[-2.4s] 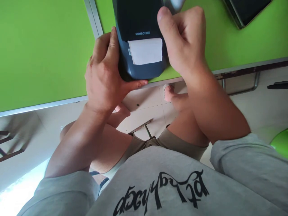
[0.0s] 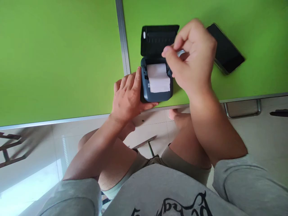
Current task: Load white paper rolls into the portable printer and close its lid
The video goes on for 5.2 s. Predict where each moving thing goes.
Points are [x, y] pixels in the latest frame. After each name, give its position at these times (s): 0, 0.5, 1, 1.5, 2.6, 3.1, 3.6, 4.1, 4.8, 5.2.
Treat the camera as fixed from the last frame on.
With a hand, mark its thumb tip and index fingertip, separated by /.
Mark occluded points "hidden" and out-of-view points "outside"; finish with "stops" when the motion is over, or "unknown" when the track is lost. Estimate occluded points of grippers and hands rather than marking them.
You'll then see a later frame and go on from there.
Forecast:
white paper roll with wide black core: [158, 73] [154, 73] [158, 71] [243, 15] [197, 49] [200, 47] stops
white paper roll with narrow core: [182, 55] [182, 55] [182, 55] [182, 55] [182, 55] [179, 62] [180, 68] [179, 68] [192, 53] [164, 58]
right hand: [164, 50]/[173, 56] [148, 70]/[151, 68] [158, 74]/[153, 65] [241, 19]/[216, 20] [190, 59]/[204, 37] [173, 73]/[180, 58] [174, 78]/[173, 63] [172, 80]/[172, 60] [186, 64]/[194, 35] [157, 69]/[163, 36]

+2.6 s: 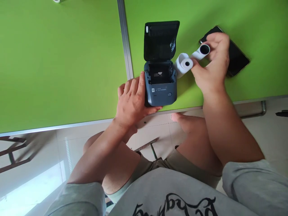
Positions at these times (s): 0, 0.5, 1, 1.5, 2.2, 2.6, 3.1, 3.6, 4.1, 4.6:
white paper roll with narrow core: [184, 64] [183, 65] [183, 71] [182, 71] [196, 58] [168, 63] [164, 66] [160, 79] [162, 83] hidden
left hand: [164, 106]/[144, 73] [164, 105]/[144, 73] [164, 106]/[143, 73] [164, 105]/[144, 74] [164, 105]/[144, 73] [164, 106]/[144, 73] [163, 105]/[143, 73] [164, 107]/[148, 77] [161, 106]/[156, 85] [160, 106]/[154, 85]
right hand: [194, 62]/[207, 41] [176, 76]/[184, 61] [177, 81]/[177, 67] [175, 83]/[175, 64] [190, 68]/[198, 39] [161, 74]/[168, 42] [160, 70]/[163, 66] [162, 85]/[162, 85] [174, 76]/[178, 69] [181, 68]/[183, 46]

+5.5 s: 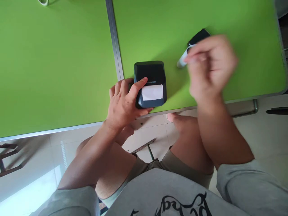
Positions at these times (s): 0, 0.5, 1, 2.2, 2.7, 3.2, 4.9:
left hand: [153, 109]/[144, 79] [153, 108]/[143, 78] [155, 108]/[143, 78] [154, 105]/[137, 79] [153, 105]/[138, 82] [155, 106]/[135, 77] [155, 108]/[137, 76]
right hand: [193, 57]/[185, 61] [197, 69]/[214, 44] [199, 64]/[227, 29] [152, 72]/[163, 73] [150, 83]/[162, 71] [162, 52]/[173, 51] unknown

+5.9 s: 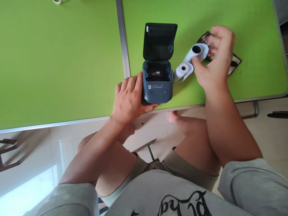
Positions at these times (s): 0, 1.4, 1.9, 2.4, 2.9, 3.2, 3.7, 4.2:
dark blue portable printer: [158, 73] [157, 79] [157, 79] [156, 86] [158, 71] [158, 77] [157, 80] [157, 80]
white paper roll with wide black core: [195, 53] [156, 71] [156, 72] [155, 79] [159, 78] [158, 81] hidden hidden
left hand: [158, 105]/[140, 73] [160, 104]/[142, 74] [161, 103]/[142, 73] [159, 105]/[148, 77] [158, 106]/[153, 87] [157, 106]/[153, 88] [158, 106]/[150, 76] [157, 106]/[150, 76]
right hand: [194, 62]/[208, 34] [161, 71]/[157, 72] [162, 71]/[157, 66] [162, 84]/[154, 84] [180, 52]/[179, 28] [196, 29]/[193, 24] [165, 69]/[177, 84] [163, 74]/[178, 87]

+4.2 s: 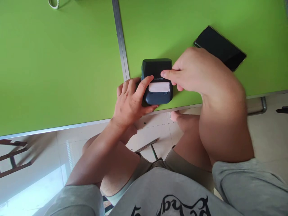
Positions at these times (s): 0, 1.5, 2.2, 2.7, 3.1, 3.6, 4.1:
left hand: [159, 107]/[151, 77] [160, 106]/[143, 76] [161, 106]/[144, 79] [162, 106]/[143, 75] [161, 105]/[146, 77] [160, 107]/[147, 73] [160, 107]/[153, 71]
right hand: [163, 74]/[179, 87] [159, 70]/[161, 55] [159, 78]/[159, 55] [164, 80]/[161, 60] [164, 77]/[163, 57] [165, 73]/[165, 49] [162, 72]/[164, 51]

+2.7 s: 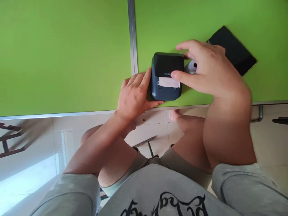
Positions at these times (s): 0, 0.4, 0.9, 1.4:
left hand: [167, 102]/[151, 69] [166, 101]/[154, 71] [165, 103]/[156, 67] [165, 103]/[162, 66]
right hand: [172, 75]/[173, 55] [173, 73]/[175, 52] [175, 69]/[178, 44] [173, 67]/[177, 45]

